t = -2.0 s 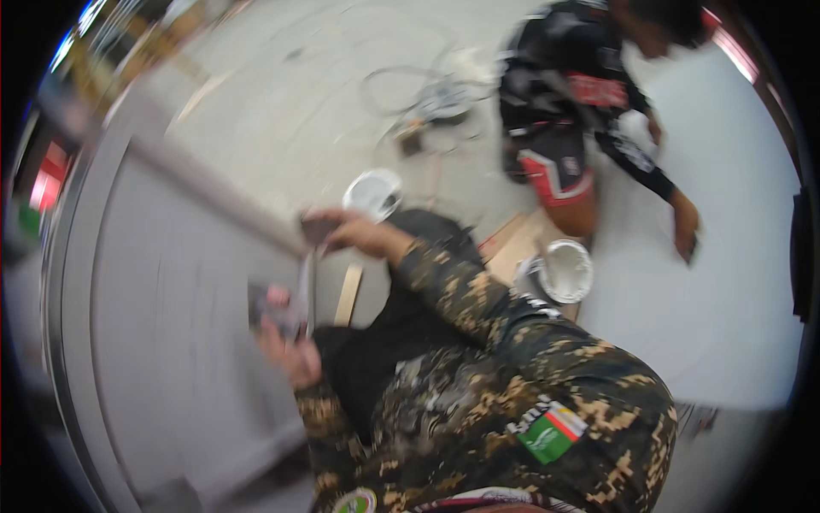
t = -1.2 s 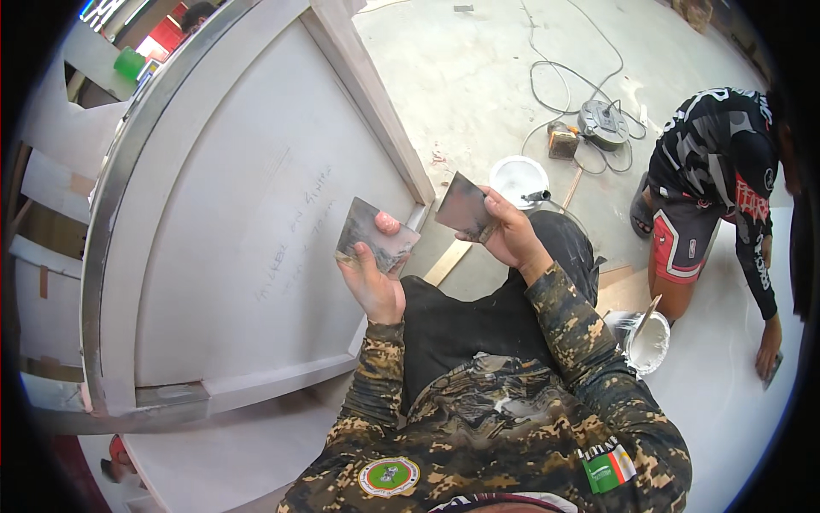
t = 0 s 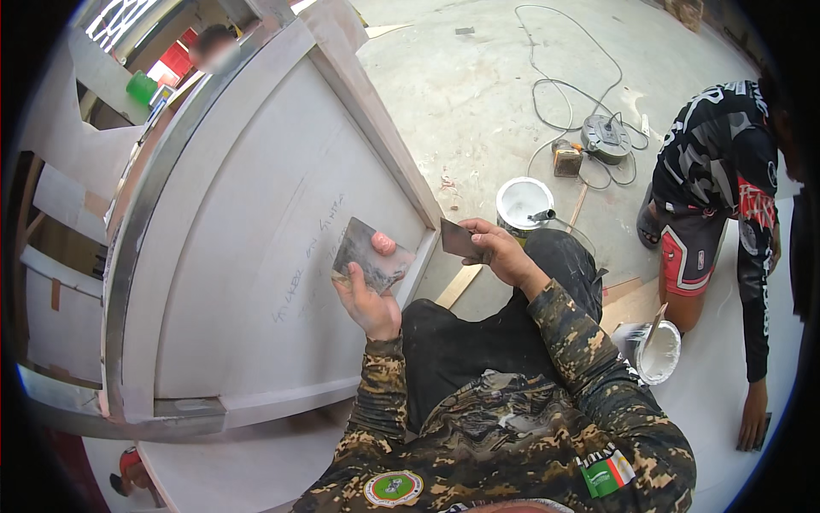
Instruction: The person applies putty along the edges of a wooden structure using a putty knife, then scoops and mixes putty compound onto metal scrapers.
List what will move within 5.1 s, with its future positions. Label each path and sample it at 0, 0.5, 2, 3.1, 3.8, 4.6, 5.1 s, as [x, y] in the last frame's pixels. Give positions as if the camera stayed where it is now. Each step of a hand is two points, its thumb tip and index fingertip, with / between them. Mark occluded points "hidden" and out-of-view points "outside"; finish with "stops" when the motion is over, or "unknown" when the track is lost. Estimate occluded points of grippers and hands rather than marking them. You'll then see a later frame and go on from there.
metal scraper with a lump of pink putty: [372, 256] [361, 241] [382, 247] [404, 230] [407, 228] [409, 226] [404, 231]
metal scraper with a putty-smeared blade: [460, 240] [460, 231] [439, 178] [435, 170] [447, 175] [452, 185] [432, 182]
left hand: [351, 265]/[337, 250] [341, 251]/[330, 238] [367, 243]/[358, 233] [392, 225]/[382, 218] unknown
right hand: [474, 239]/[457, 227] [463, 243]/[449, 220] [439, 184]/[436, 172] [434, 180]/[435, 165] [448, 176]/[449, 173] [452, 180]/[452, 176] [433, 181]/[431, 186]

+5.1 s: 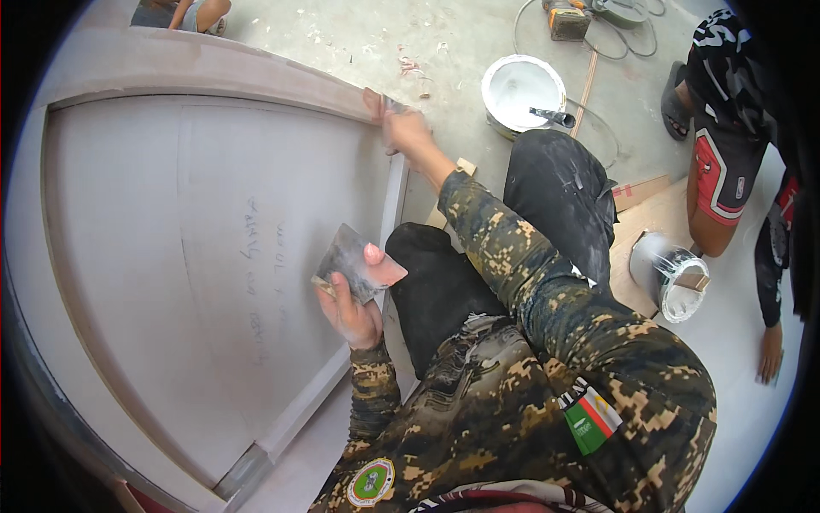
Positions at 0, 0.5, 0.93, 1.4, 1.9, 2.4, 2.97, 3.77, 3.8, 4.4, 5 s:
metal scraper with a lump of pink putty: [357, 264] [342, 272] [326, 267] [319, 278] [294, 306] [292, 303] [295, 321] [310, 325] [310, 324] [311, 315] [314, 315]
metal scraper with a putty-smeared blade: [392, 118] [397, 120] [357, 147] [345, 279] [392, 152] [341, 135] [334, 159] [324, 149] [316, 146] [380, 172] [373, 166]
left hand: [334, 276]/[319, 254] [318, 283]/[307, 260] [305, 280]/[308, 255] [308, 286]/[315, 257] [277, 315]/[290, 293] [276, 309]/[289, 291] [280, 326]/[283, 306] [294, 332]/[293, 309] [294, 332]/[293, 309] [293, 320]/[299, 302] [294, 321]/[304, 304]
right hand: [392, 117]/[392, 122] [395, 112]/[392, 119] [365, 149]/[356, 130] [388, 284]/[341, 287] [391, 152]/[391, 134] [341, 130]/[336, 123] [329, 140]/[324, 146] [322, 132]/[318, 133] [318, 128]/[314, 128] [386, 175]/[386, 161] [370, 170]/[371, 162]

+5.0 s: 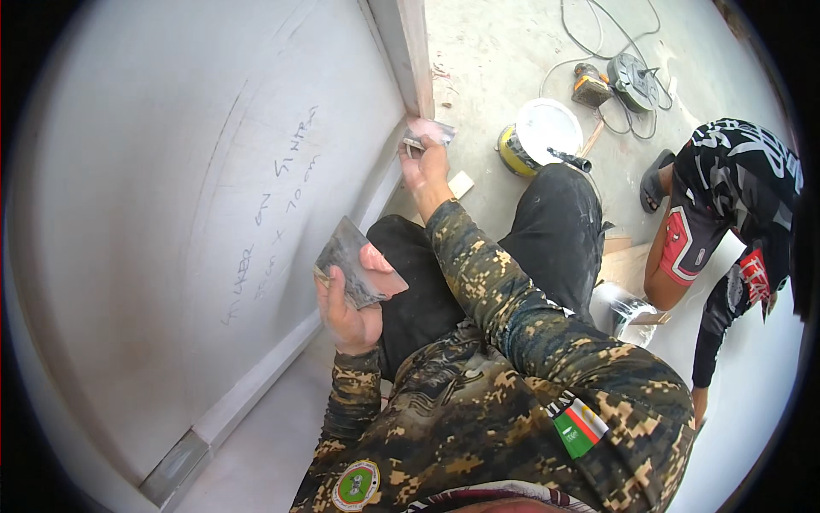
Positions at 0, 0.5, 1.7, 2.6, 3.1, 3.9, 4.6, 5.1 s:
metal scraper with a lump of pink putty: [359, 264] [371, 277] [337, 293] [348, 315] [379, 322] [372, 334] [337, 308] [335, 269]
metal scraper with a putty-smeared blade: [427, 135] [427, 115] [443, 148] [495, 133] [488, 166] [460, 214] [460, 171] [431, 124]
left hand: [329, 267]/[343, 249] [342, 281]/[358, 260] [313, 307]/[309, 278] [327, 330]/[324, 292] [351, 332]/[360, 298] [345, 347]/[353, 317] [311, 325]/[304, 289] [311, 278]/[311, 254]
right hand: [424, 137]/[424, 131] [422, 117]/[424, 109] [448, 147]/[445, 146] [520, 143]/[495, 113] [500, 187]/[493, 163] [477, 228]/[462, 211] [464, 167]/[460, 163] [441, 114]/[435, 115]

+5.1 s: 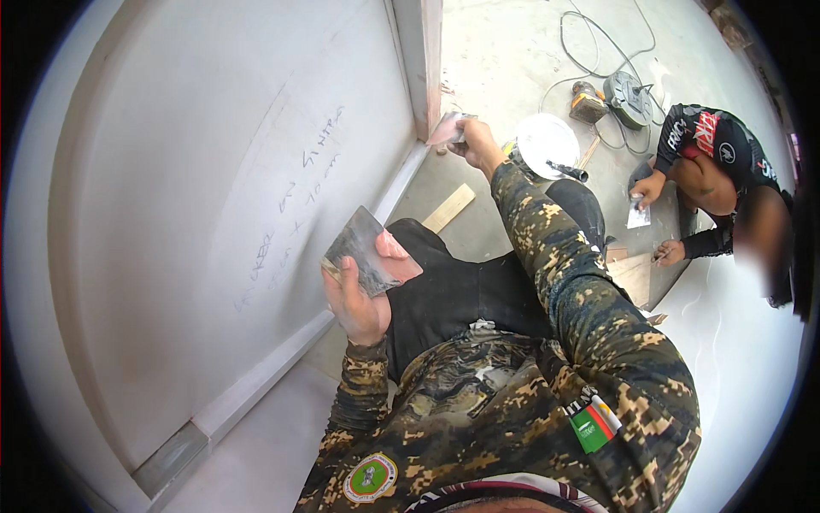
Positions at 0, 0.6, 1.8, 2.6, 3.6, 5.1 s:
metal scraper with a lump of pink putty: [369, 253] [368, 250] [383, 252] [448, 395] [413, 298] [429, 209]
metal scraper with a putty-smeared blade: [448, 131] [452, 93] [475, 234] [500, 359] [476, 323] [467, 119]
left hand: [347, 260]/[345, 238] [344, 255]/[340, 231] [365, 264]/[349, 239] [431, 414]/[431, 375] [400, 310]/[384, 276] [420, 204]/[431, 210]
right hand: [458, 122]/[452, 124] [458, 75]/[451, 80] [510, 259]/[477, 254] [521, 370]/[504, 384] [509, 343]/[502, 339] [472, 119]/[471, 123]

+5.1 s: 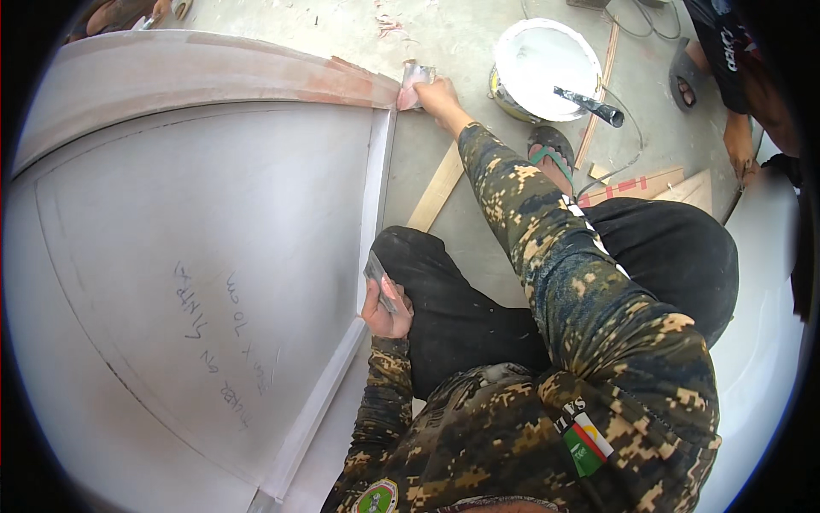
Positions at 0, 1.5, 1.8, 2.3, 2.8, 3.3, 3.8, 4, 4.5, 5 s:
metal scraper with a putty-smeared blade: [414, 85] [416, 84] [411, 80] [417, 76] [410, 86] [403, 82] [387, 71] [423, 63] [409, 83] [420, 98]
left hand: [370, 278]/[384, 285] [373, 277]/[385, 266] [373, 277]/[385, 264] [374, 283]/[385, 269] [370, 279]/[381, 265] [369, 278]/[378, 267] [372, 288]/[383, 276] [375, 289]/[387, 277] [372, 285]/[383, 274] [372, 278]/[384, 266]
right hand: [419, 85]/[424, 87] [414, 82]/[426, 86] [410, 78]/[418, 83] [413, 74]/[417, 79] [407, 87]/[420, 92] [397, 85]/[406, 87] [392, 63]/[393, 74] [423, 64]/[433, 65] [398, 89]/[403, 90] [422, 106]/[425, 109]

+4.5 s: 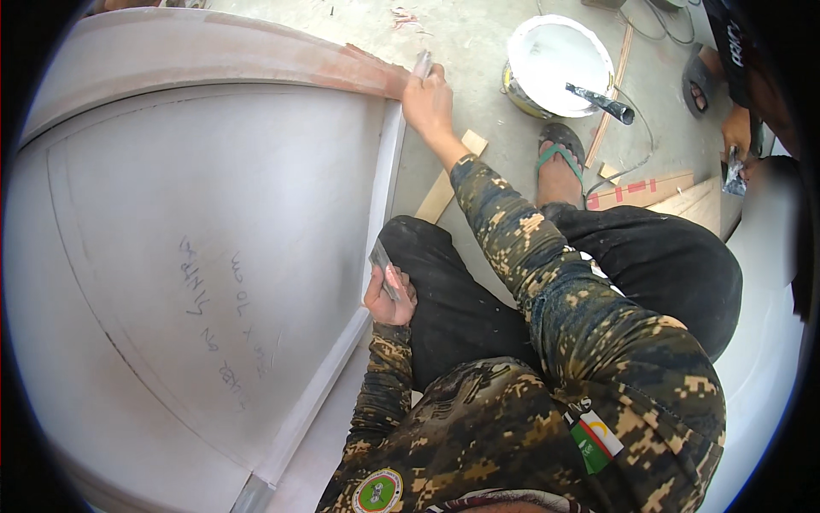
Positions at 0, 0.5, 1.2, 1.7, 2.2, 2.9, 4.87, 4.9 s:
metal scraper with a lump of pink putty: [384, 269] [387, 262] [225, 391] [247, 457] [387, 314] [388, 278] stops
metal scraper with a putty-smeared blade: [422, 69] [432, 85] [245, 508] [404, 220] [432, 116] [409, 76] stops
left hand: [376, 267]/[388, 256] [376, 259]/[389, 248] [203, 414]/[193, 355] [222, 466]/[192, 432] [369, 313]/[374, 293] [370, 271]/[377, 257] stops
right hand: [411, 74]/[416, 76] [434, 93]/[437, 96] [302, 502]/outside [424, 236]/[414, 206] [432, 114]/[436, 124] [408, 78]/[416, 80] stops

